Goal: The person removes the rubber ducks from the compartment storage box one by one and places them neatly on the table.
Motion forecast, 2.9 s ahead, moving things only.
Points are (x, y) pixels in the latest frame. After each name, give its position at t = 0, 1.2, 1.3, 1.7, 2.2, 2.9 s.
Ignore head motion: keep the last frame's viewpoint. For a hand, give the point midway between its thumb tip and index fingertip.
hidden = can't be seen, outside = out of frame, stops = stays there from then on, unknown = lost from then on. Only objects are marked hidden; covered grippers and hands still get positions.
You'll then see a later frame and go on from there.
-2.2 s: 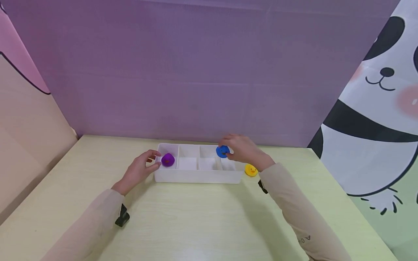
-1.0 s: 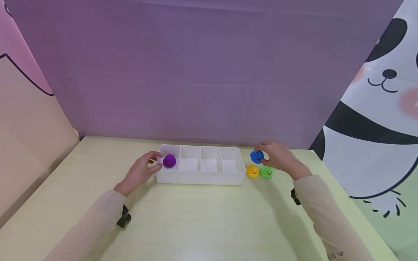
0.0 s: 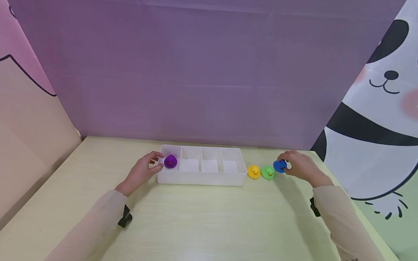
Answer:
blue rubber duck: (280, 166) (281, 174) stops

